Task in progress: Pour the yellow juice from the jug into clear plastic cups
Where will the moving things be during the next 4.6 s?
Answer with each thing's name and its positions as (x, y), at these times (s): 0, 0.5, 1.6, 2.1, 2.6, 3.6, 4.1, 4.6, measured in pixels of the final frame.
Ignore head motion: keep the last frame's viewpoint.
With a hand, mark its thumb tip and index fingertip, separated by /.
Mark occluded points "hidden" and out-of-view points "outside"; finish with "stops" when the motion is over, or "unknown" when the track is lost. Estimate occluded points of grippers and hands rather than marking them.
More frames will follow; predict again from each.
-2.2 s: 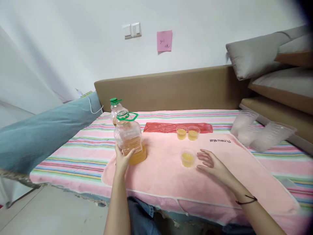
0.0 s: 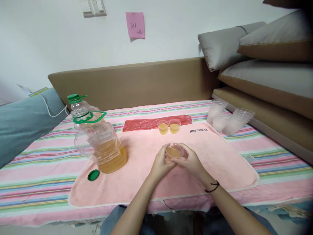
small clear plastic cup: (174, 152) (174, 153) (186, 135) (188, 124) (184, 125) stops
left hand: (177, 161)/(172, 144) (179, 160)/(176, 147) (175, 163)/(177, 166) stops
right hand: (171, 159)/(173, 145) (171, 158)/(174, 145) (184, 134)/(187, 126) (186, 124)/(188, 119) (183, 126)/(185, 120) (184, 130)/(186, 122) (183, 130)/(186, 123) (182, 130)/(187, 124)

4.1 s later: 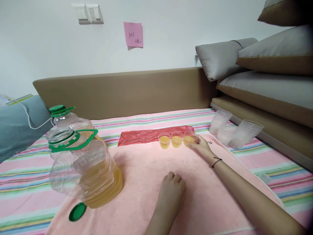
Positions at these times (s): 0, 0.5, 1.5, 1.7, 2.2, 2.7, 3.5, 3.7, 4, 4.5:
stack of clear plastic cups: (245, 134) (245, 134) (245, 134) (245, 134) (245, 134) (245, 134) (245, 134) (245, 134) (245, 134) (255, 125)
right hand: (188, 144)/(191, 136) (187, 144)/(192, 137) (188, 143)/(191, 135) (188, 143)/(191, 135) (187, 144)/(190, 134) (187, 144)/(190, 138) (187, 146)/(190, 136) (195, 145)/(195, 136) (225, 132)/(222, 128) (237, 128)/(234, 131)

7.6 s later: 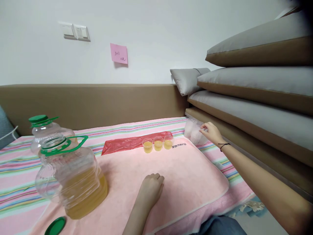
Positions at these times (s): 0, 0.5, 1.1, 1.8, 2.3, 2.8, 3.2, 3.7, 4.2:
small clear plastic cup: (201, 127) (200, 127) (199, 123) (180, 140) (155, 169) (150, 174) (150, 176) stops
stack of clear plastic cups: (201, 136) (200, 135) (207, 140) stops
left hand: (160, 184)/(161, 187) (160, 184)/(161, 186) (160, 184)/(161, 186) (159, 178)/(161, 170) (157, 176)/(151, 161) (153, 180)/(149, 167) (155, 183)/(150, 169) (151, 185)/(148, 172) (152, 188)/(146, 170)
right hand: (201, 130)/(201, 130) (200, 130)/(202, 130) (202, 128)/(201, 129) (190, 141)/(190, 142) (164, 175)/(162, 164) (155, 179)/(154, 168) (157, 181)/(154, 171) (155, 183)/(153, 172) (161, 178)/(161, 175)

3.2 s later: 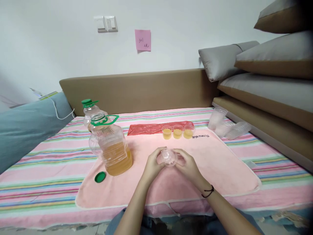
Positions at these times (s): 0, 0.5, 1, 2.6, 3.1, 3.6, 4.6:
clear juice jug with green handle: (111, 146) (111, 146) (111, 146) (111, 146) (111, 146) (111, 146) (119, 147)
stack of clear plastic cups: (238, 131) (238, 131) (238, 131) (239, 122) (237, 126) (235, 129) (235, 129)
right hand: (173, 161)/(171, 152) (171, 162)/(170, 154) (177, 160)/(178, 158) (231, 127)/(241, 121) unknown

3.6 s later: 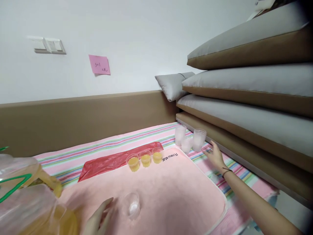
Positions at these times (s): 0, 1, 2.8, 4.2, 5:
clear juice jug with green handle: (34, 212) (62, 214) (57, 222) (74, 199) (175, 199)
left hand: (112, 206)/(113, 199) (55, 232)/outside outside outside outside/(155, 229)
right hand: (204, 151)/(210, 141) (30, 234)/(19, 234) outside outside (181, 211)/(185, 215)

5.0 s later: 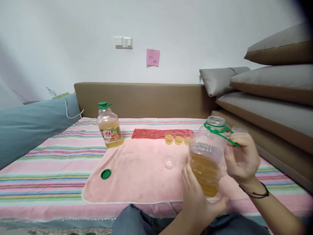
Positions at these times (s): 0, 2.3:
clear juice jug with green handle: (207, 158) (221, 151)
left hand: (224, 200)/(195, 161) (272, 146)/(267, 150)

